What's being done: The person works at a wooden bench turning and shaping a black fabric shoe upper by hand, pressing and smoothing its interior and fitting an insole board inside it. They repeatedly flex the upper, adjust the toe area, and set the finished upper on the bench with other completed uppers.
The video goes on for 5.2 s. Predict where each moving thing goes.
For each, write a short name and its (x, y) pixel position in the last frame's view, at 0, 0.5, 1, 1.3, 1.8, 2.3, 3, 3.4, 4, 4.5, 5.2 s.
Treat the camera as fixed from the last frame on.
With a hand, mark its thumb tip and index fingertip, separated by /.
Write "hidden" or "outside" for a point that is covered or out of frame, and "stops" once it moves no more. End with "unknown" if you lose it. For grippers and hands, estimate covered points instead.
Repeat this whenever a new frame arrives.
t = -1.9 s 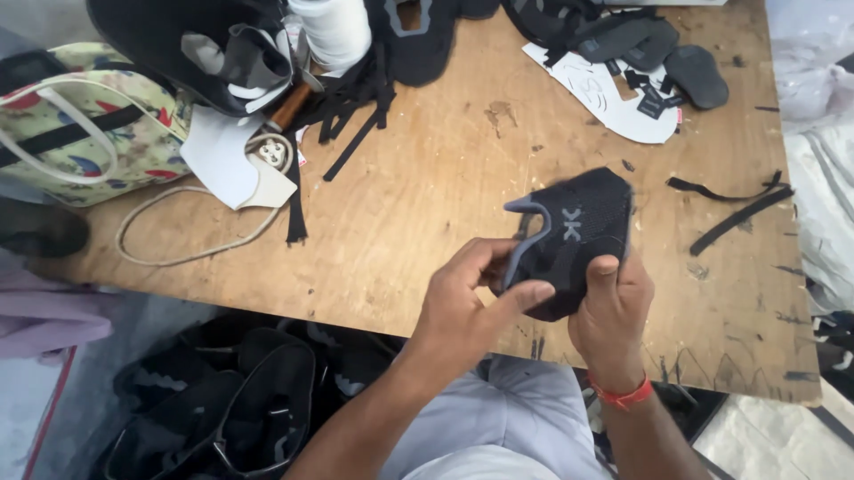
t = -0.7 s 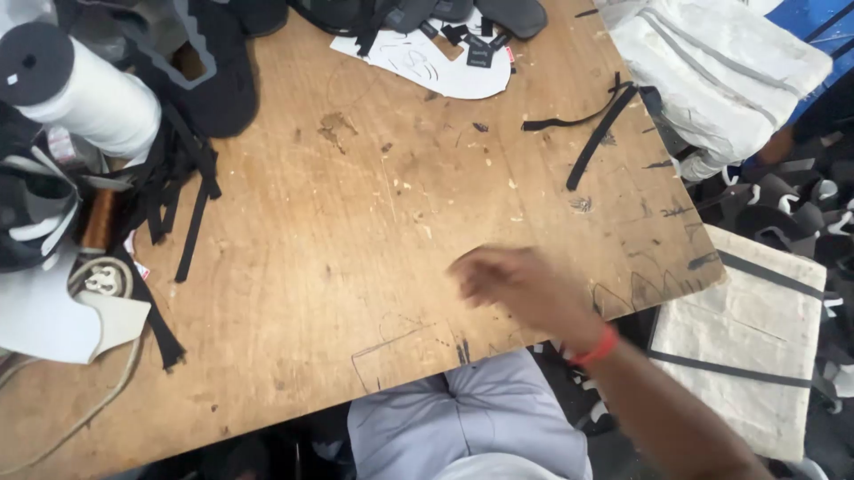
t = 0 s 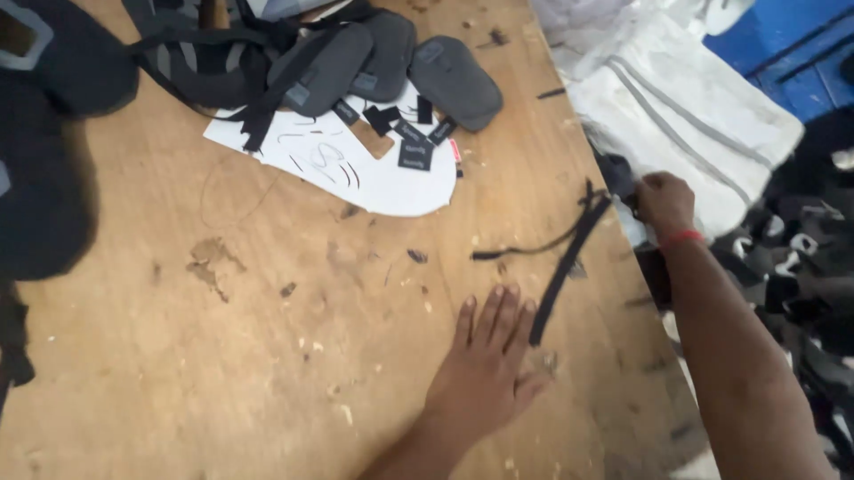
black shoe upper with grey lining: (619, 177) (629, 177) (745, 329) outside hidden outside outside (232, 462) (225, 432) outside outside
left hand: (545, 380)/(521, 307) (540, 397)/(519, 322) (585, 453)/(522, 320) outside outside outside/(248, 444) (273, 452)/(268, 429) (323, 442)/(303, 410) (323, 446)/(289, 408) (317, 438)/(306, 407) (317, 469)/(305, 436)
right hand: (638, 186)/(642, 186) (663, 174)/(659, 177) outside (467, 430)/(481, 402) outside outside/(261, 479) (313, 419)/(301, 393) (313, 388)/(315, 373) (290, 357)/(277, 349) (310, 420)/(287, 386) (312, 439)/(312, 403)

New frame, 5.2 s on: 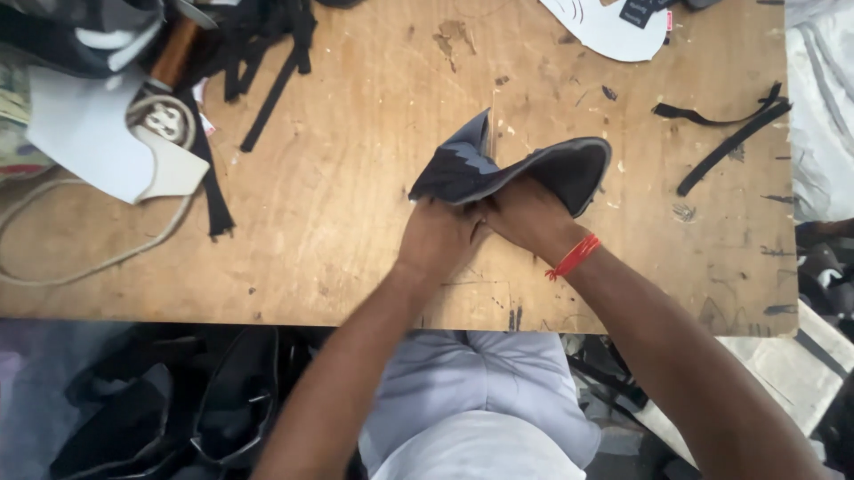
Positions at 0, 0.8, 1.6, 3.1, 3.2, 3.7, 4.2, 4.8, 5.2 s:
black shoe upper with grey lining: (504, 171) (464, 129) (455, 176) (434, 179) (437, 198) (479, 181) (493, 181) (386, 173) (386, 175)
left hand: (489, 217)/(485, 196) (464, 166)/(456, 161) (429, 260)/(444, 236) (415, 223)/(430, 197) (401, 256)/(414, 235) (443, 253)/(449, 244) (476, 264)/(474, 261) (398, 204)/(411, 176) (396, 206)/(405, 169)
right hand: (478, 209)/(478, 192) (498, 227)/(481, 210) (478, 227)/(476, 195) (476, 233)/(465, 205) (473, 241)/(465, 225) (496, 203)/(482, 193) (472, 212)/(457, 186) (428, 170)/(439, 166) (435, 188)/(439, 177)

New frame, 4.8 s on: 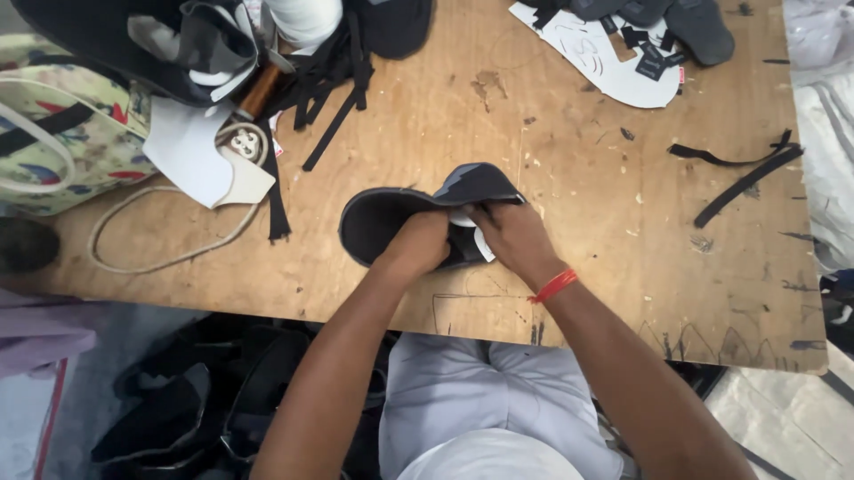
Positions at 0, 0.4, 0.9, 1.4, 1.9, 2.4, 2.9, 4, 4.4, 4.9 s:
black shoe upper with grey lining: (430, 213) (430, 216) (439, 216) (445, 227) (445, 221) (468, 222) (461, 215) (471, 233) (457, 230) (482, 207)
left hand: (439, 242)/(451, 218) (437, 243)/(447, 210) (452, 233)/(467, 209) (448, 242)/(463, 211) (460, 237)/(470, 207) (478, 220)/(483, 208) (472, 229)/(483, 208) (464, 281)/(467, 252) (483, 284)/(482, 254) (478, 242)/(446, 209)
right hand: (467, 211)/(477, 209) (473, 228)/(477, 219) (486, 220)/(474, 204) (490, 236)/(481, 218) (489, 246)/(474, 228) (505, 230)/(506, 223) (499, 245)/(495, 234) (495, 260)/(489, 244) (486, 259)/(472, 236) (490, 290)/(498, 292)

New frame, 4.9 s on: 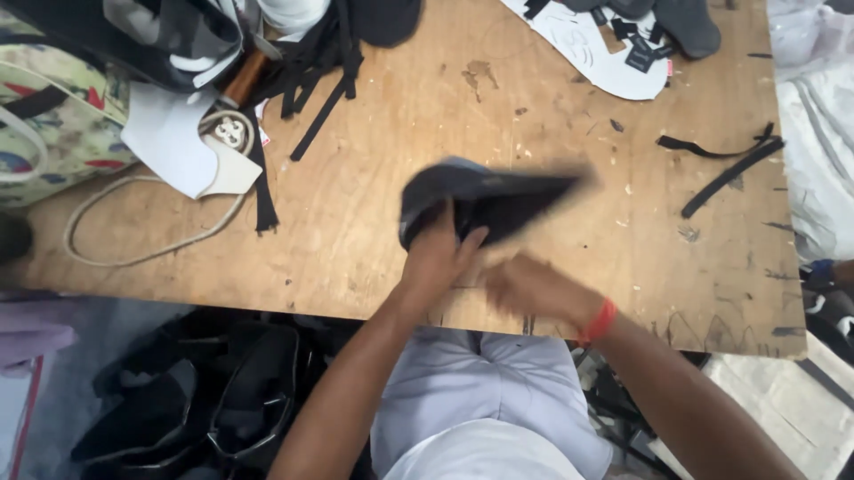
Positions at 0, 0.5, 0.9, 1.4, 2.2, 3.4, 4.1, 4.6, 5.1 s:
black shoe upper with grey lining: (483, 197) (488, 196) (499, 194) (499, 195) (506, 208) (498, 227) hidden hidden hidden
black shoe upper with grey zigzag trim: (387, 20) (387, 20) (387, 20) (387, 20) (387, 20) (387, 20) (387, 20) outside (502, 78)
left hand: (480, 233)/(446, 199) (449, 216)/(447, 205) (463, 216)/(459, 209) (459, 238)/(469, 211) (491, 263)/(476, 230) (501, 328)/(490, 322) (205, 124)/(215, 128) (398, 20)/outside (526, 134)/(515, 107)
right hand: (493, 282)/(501, 284) (470, 213)/(461, 192) (471, 224)/(472, 186) (494, 193)/(494, 180) (505, 229)/(495, 216) (468, 262)/(457, 249) (546, 303)/(539, 288) unknown

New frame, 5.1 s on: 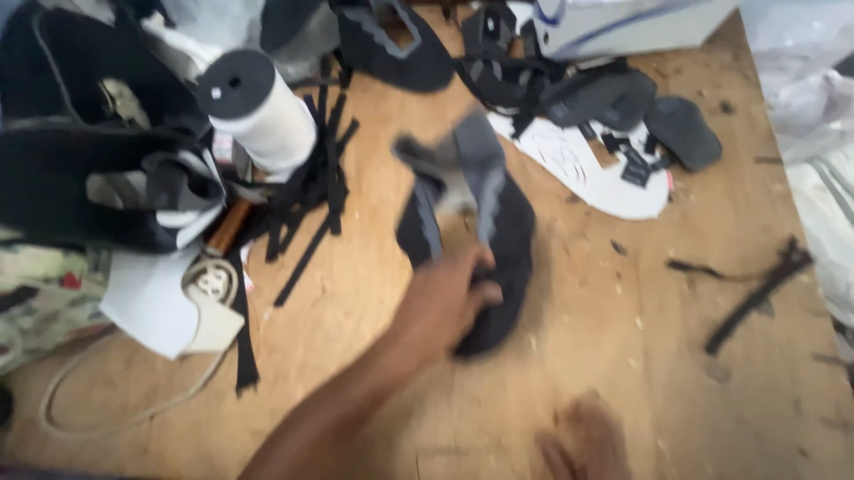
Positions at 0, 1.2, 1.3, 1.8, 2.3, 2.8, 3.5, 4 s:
black shoe upper with grey zigzag trim: (487, 253) outside outside (456, 384) (435, 356) (467, 320) (473, 324) (460, 305)
black shoe upper with grey zigzag trim: (464, 233) (256, 297) stops
left hand: (495, 290)/(482, 260) (404, 367)/(417, 367) (420, 373)/(424, 371) outside (454, 378)/(434, 336) (443, 395)/(448, 385) (463, 387)/(457, 379) (479, 393)/(466, 362)

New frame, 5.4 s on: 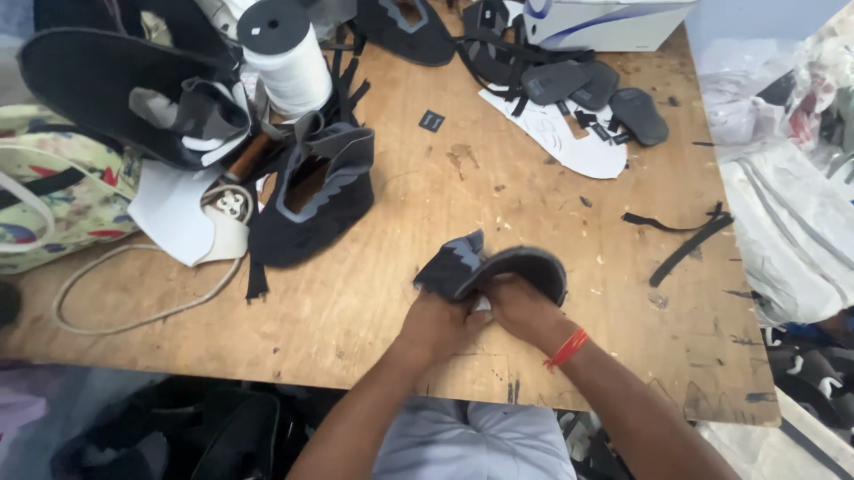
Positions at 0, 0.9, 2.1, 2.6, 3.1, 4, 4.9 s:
black shoe upper with grey zigzag trim: (487, 271) (476, 259) (458, 271) (469, 279) (474, 293) (477, 276) (406, 277)
left hand: (489, 316)/(485, 278) (444, 298)/(457, 279) (469, 283)/(450, 255) (451, 311)/(461, 284) (449, 328)/(458, 301) (451, 343)/(455, 335) (407, 304)/(421, 272)
right hand: (489, 296)/(479, 290) (493, 318)/(484, 281) (485, 305)/(472, 281) (482, 317)/(472, 285) (489, 321)/(474, 290) (497, 302)/(481, 287) (443, 296)/(441, 278)

